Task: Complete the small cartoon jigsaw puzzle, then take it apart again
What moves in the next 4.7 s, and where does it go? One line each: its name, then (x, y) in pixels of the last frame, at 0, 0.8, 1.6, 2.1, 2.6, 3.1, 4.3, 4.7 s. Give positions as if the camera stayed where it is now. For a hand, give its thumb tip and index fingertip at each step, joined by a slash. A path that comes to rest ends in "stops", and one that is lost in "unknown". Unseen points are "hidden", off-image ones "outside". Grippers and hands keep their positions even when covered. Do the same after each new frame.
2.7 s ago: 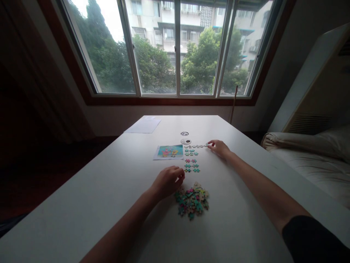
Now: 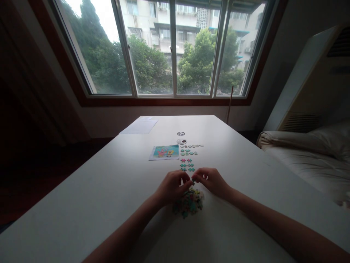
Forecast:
green patterned jigsaw edge piece: (193, 181) (191, 172) (204, 163) (205, 158) (208, 145) stops
left hand: (191, 183)/(190, 186) (192, 176)/(189, 180) (179, 169)/(179, 174) (177, 169)/(177, 174) (174, 169)/(174, 173) (175, 170)/(175, 175) (177, 173)/(177, 177) (180, 174)/(179, 179)
right hand: (193, 177)/(194, 181) (194, 181)/(194, 173) (206, 169)/(205, 161) (207, 162)/(206, 158) (207, 147)/(207, 145) (205, 145)/(204, 145) (201, 160)/(199, 161) (200, 195)/(197, 191)

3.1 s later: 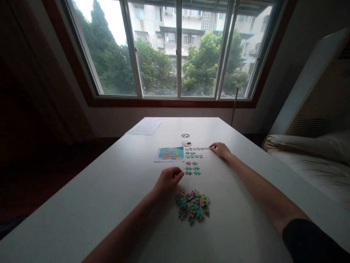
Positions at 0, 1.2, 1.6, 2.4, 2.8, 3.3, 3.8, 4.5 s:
yellow-green jigsaw piece: hidden hidden (206, 197) (202, 179) (202, 181) (210, 169) stops
left hand: (183, 173)/(182, 178) (185, 176)/(184, 180) (188, 178)/(187, 183) (200, 182)/(197, 187) (201, 184)/(197, 189) (192, 179)/(191, 183) (186, 176)/(185, 180) (185, 177)/(185, 180)
right hand: (211, 148)/(210, 148) (208, 164)/(206, 165) (209, 201)/(206, 197) (207, 182)/(205, 181) (207, 183)/(204, 180) (215, 172)/(214, 170) stops

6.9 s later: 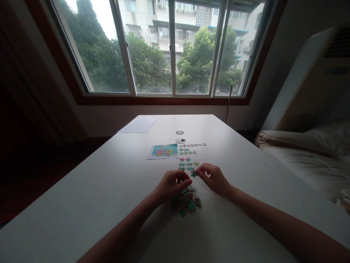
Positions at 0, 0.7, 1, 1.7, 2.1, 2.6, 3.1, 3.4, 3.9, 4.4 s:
teal jigsaw edge piece: (194, 174) (193, 177) (192, 175) (192, 176) (193, 176) (200, 166) (201, 155) (201, 154) (199, 152) (199, 153)
left hand: (190, 181)/(189, 183) (190, 177)/(189, 181) (190, 175)/(187, 179) (191, 176)/(188, 179) (191, 176)/(189, 179) (177, 174)/(177, 178) (170, 174)/(170, 176) stops
right hand: (198, 171)/(200, 178) (195, 177)/(195, 182) (198, 176)/(196, 174) (198, 177)/(196, 176) (198, 177)/(196, 177) (206, 168)/(203, 167) (207, 157)/(206, 157) (205, 154)/(205, 154) (200, 152)/(200, 152) (200, 151)/(200, 152)

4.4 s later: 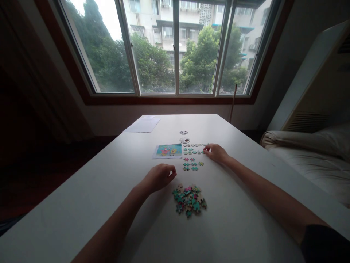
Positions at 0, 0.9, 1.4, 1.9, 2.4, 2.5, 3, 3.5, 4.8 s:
pink and teal jigsaw piece: hidden (182, 190) (197, 180) (199, 178) (208, 163) (207, 164) (207, 164) (200, 158) (200, 160)
teal-green jigsaw edge piece: hidden hidden hidden hidden (176, 193) (176, 193) (176, 192) (176, 186) (181, 182)
left hand: (175, 174)/(174, 176) (178, 191)/(184, 192) (196, 181)/(195, 177) (194, 179)/(195, 174) (175, 179)/(175, 180) (176, 184)/(173, 185) (173, 193)/(174, 190) (174, 188)/(174, 185) (179, 185)/(179, 181)
right hand: (205, 151)/(204, 152) (208, 174)/(205, 175) (203, 181)/(200, 181) (203, 176)/(203, 180) (212, 163)/(211, 167) (212, 164)/(211, 167) (212, 164)/(210, 167) (203, 157)/(204, 160) (204, 168)/(202, 168)

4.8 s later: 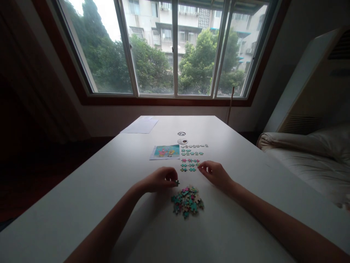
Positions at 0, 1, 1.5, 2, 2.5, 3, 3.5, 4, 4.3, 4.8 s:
teal-green jigsaw edge piece: (177, 183) (193, 171) (203, 161) (207, 157) (208, 158) (208, 155) stops
left hand: (175, 185)/(175, 182) (187, 174)/(186, 173) (182, 174)/(182, 175) (183, 177)/(183, 179) (181, 176)/(182, 178) (180, 177)/(181, 178) (180, 176)/(181, 178) (187, 185)/(191, 184) (191, 189)/(194, 188) (191, 188)/(190, 187)
right hand: (200, 169)/(198, 169) (198, 172)/(199, 175) (207, 162)/(207, 165) (211, 157)/(210, 160) (214, 156)/(213, 157) (209, 158)/(207, 157) (210, 158)/(207, 155) (210, 160)/(206, 156) (203, 169)/(200, 168) (201, 176)/(197, 177)

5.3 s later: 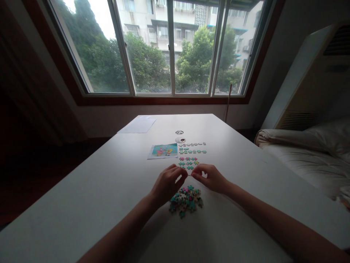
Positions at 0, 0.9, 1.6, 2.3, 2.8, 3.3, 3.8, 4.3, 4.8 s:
green and orange jigsaw piece: (189, 175) (200, 160) (204, 164) (203, 163) (202, 163) (202, 163) (202, 163) (202, 163) hidden
dark multicolored jigsaw piece: hidden hidden hidden hidden (193, 190) (190, 183) (191, 178) (191, 175) (198, 162)
left hand: (185, 176)/(186, 178) (174, 177)/(179, 178) (175, 178)/(179, 180) (175, 178)/(178, 180) (175, 178)/(178, 179) (181, 181)/(184, 181) (187, 183)/(189, 179) (187, 180)/(188, 176) (179, 176)/(179, 176)
right hand: (194, 175)/(193, 177) (207, 163)/(205, 161) (207, 162)/(206, 162) (205, 166)/(201, 164) (197, 197)/(192, 191) (195, 184)/(195, 182) (193, 177)/(193, 178) (195, 177)/(194, 175) (205, 165)/(203, 164)

